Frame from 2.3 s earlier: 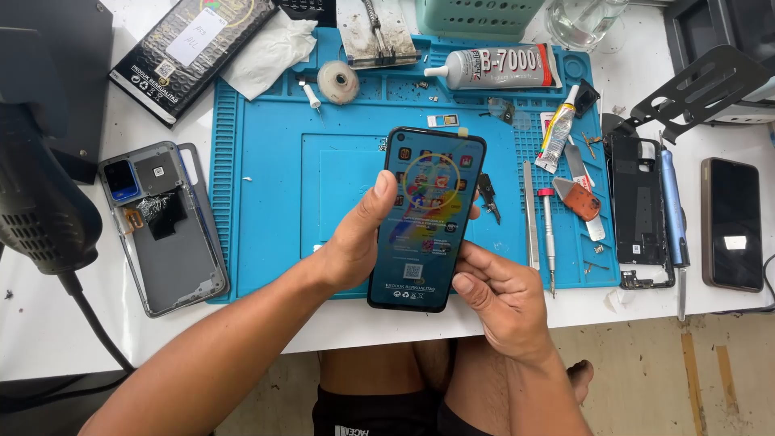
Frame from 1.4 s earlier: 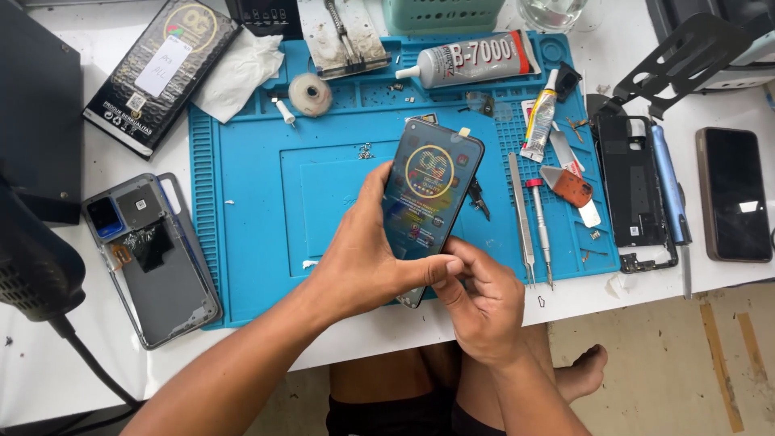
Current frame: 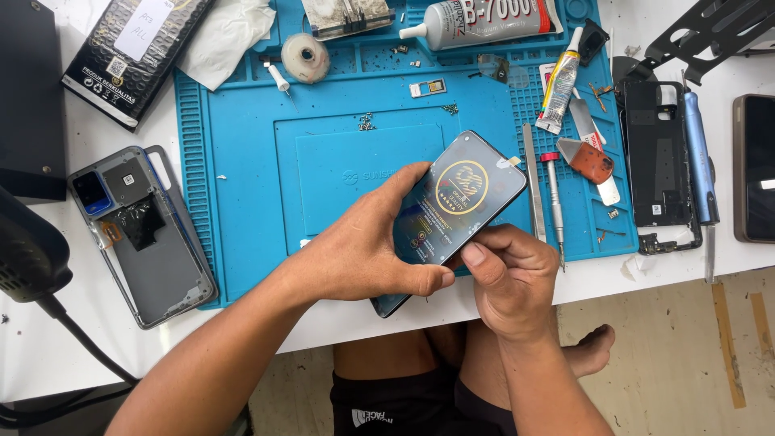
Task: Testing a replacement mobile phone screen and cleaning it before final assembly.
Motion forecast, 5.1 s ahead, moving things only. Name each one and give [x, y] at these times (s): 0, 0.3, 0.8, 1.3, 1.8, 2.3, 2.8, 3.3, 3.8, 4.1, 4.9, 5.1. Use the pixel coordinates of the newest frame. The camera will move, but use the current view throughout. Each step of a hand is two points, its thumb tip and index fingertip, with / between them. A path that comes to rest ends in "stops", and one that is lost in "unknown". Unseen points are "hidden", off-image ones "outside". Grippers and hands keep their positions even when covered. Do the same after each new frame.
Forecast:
left hand: [452, 278]/[441, 168] [450, 278]/[435, 164] [450, 277]/[444, 170] [447, 282]/[433, 166] [447, 280]/[440, 167] [448, 279]/[438, 164] [458, 275]/[459, 176] [460, 276]/[469, 192] [460, 279]/[462, 188] [458, 281]/[441, 170] [460, 282]/[465, 189] [457, 282]/[443, 173]
right hand: [471, 250]/[466, 252] [470, 248]/[466, 253] [468, 251]/[465, 256] [469, 253]/[468, 256] [466, 252]/[462, 253] [466, 249]/[464, 243] [470, 249]/[474, 212] [473, 253]/[475, 221] [474, 255]/[480, 229] stops

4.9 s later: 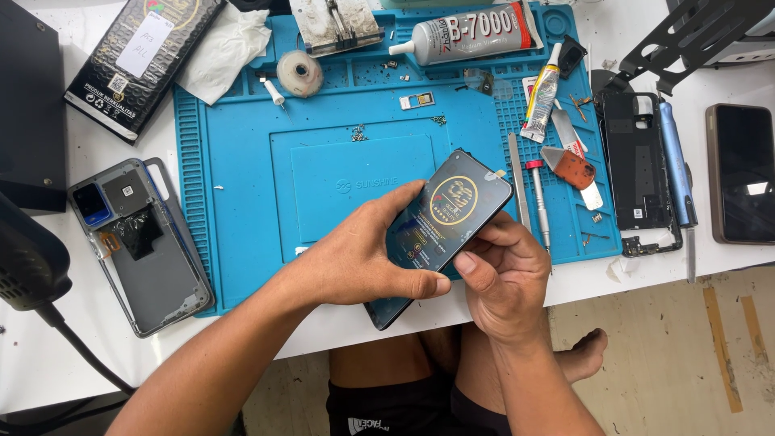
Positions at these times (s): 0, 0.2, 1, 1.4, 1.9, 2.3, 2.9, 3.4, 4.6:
left hand: [448, 283]/[453, 195] [445, 283]/[432, 181] [446, 282]/[452, 193] [446, 288]/[433, 180] [447, 288]/[420, 178] [447, 276]/[462, 226] [454, 285]/[462, 213] stops

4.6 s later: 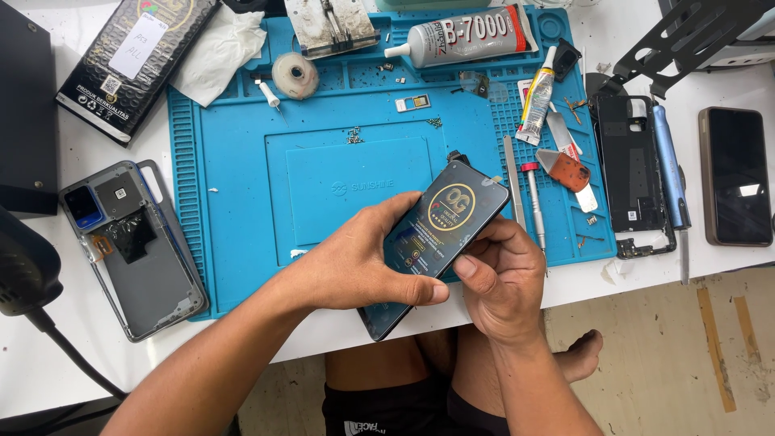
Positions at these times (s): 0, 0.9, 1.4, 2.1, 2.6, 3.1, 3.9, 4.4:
Oppo phone with replacement screen: [430, 246] [430, 245] [407, 214] [372, 190] [367, 197] [400, 208] [361, 228] [382, 236]
left hand: [446, 288]/[452, 214] [444, 292]/[446, 205] [414, 242]/[433, 188] [359, 205]/[430, 165] [353, 223]/[422, 153] [412, 248]/[423, 162] [356, 177]/[347, 112] [388, 240]/[383, 188]
right hand: [462, 263]/[470, 232] [464, 265]/[474, 233] [458, 261]/[464, 232] [436, 269]/[434, 249] [435, 273]/[441, 244] [384, 300]/[409, 199] [376, 302]/[390, 197] [422, 289]/[389, 201]

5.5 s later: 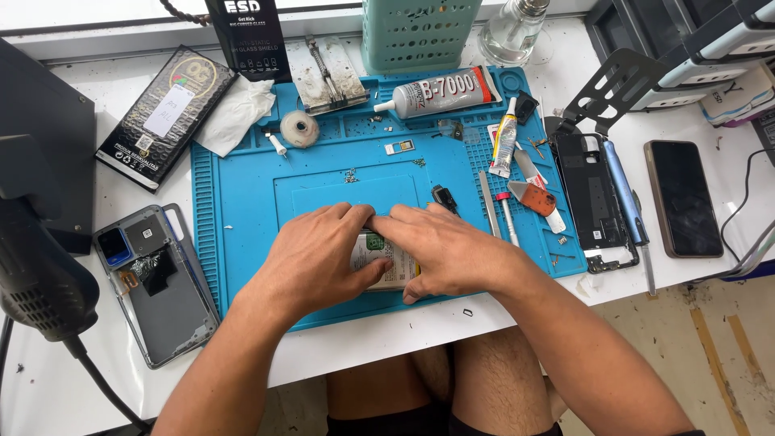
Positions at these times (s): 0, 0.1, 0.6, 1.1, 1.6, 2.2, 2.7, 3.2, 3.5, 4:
Oppo phone with replacement screen: [378, 252] [377, 253] [382, 200] [383, 234] [396, 244] [403, 247] [389, 222] [386, 223] [385, 223] [366, 217]
left hand: [382, 265]/[369, 219] [382, 264]/[369, 215] [317, 179]/[284, 123] [393, 253]/[426, 210] [403, 264]/[436, 228] [405, 272]/[443, 235] [391, 250]/[421, 197] [387, 256]/[422, 199] [387, 257]/[426, 205] [379, 235]/[396, 182]
right hand: [412, 300]/[372, 229] [412, 300]/[370, 228] [384, 279]/[394, 185] [453, 223]/[464, 176] [448, 224]/[440, 186] [444, 219]/[440, 179] [407, 251]/[421, 217] [416, 248]/[417, 232] [414, 245]/[416, 233] [375, 278]/[392, 226]

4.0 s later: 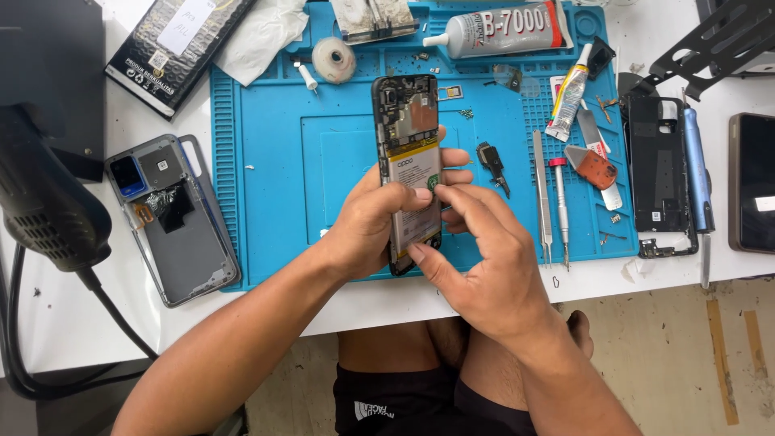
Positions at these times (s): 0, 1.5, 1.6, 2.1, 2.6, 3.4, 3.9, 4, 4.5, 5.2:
Oppo phone with replacement screen: [409, 173] [394, 167] [394, 170] [397, 168] [400, 167] [396, 169] [403, 171] [396, 164] [420, 143] [429, 156]
left hand: [423, 196]/[446, 136] [391, 184]/[439, 124] [390, 188]/[444, 127] [392, 193]/[449, 127] [391, 168]/[440, 124] [409, 173]/[434, 161] [408, 182]/[436, 171] [403, 175]/[432, 143] [403, 158]/[415, 112] [415, 156]/[422, 141]
right hand: [414, 244]/[438, 187] [487, 267]/[496, 219] [486, 270]/[494, 221] [510, 285]/[522, 232] [513, 233]/[536, 188] [495, 176]/[513, 143] [487, 178]/[509, 144] [456, 189]/[485, 149] [437, 211]/[432, 164] [423, 216]/[452, 115]

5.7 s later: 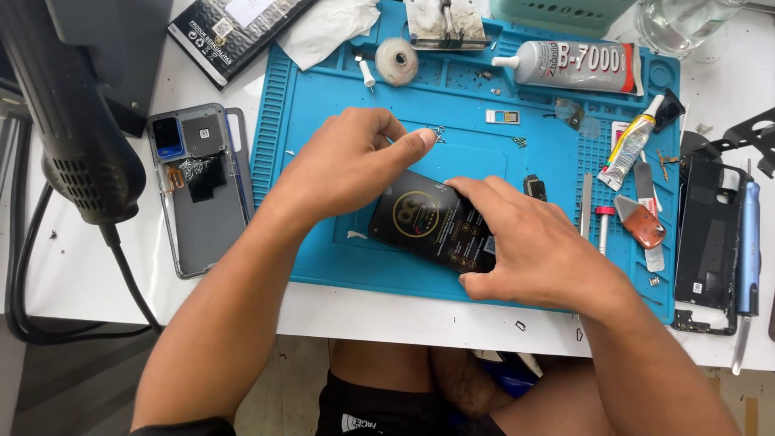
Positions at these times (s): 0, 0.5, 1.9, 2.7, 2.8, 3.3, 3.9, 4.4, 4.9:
Oppo phone with replacement screen: [448, 225] [429, 238] [437, 237] stops
left hand: [432, 134]/[404, 162] [398, 106]/[370, 102] [376, 116]/[361, 131] [362, 141]/[346, 164] [374, 149]/[358, 172] [406, 159]/[390, 179] [412, 170]/[393, 187] [410, 181]/[396, 191] [410, 181]/[396, 193]
right hand: [470, 279]/[449, 189] [461, 281]/[418, 199] [423, 286]/[425, 211] [448, 284]/[452, 231] [625, 243]/[644, 191] outside outside outside outside

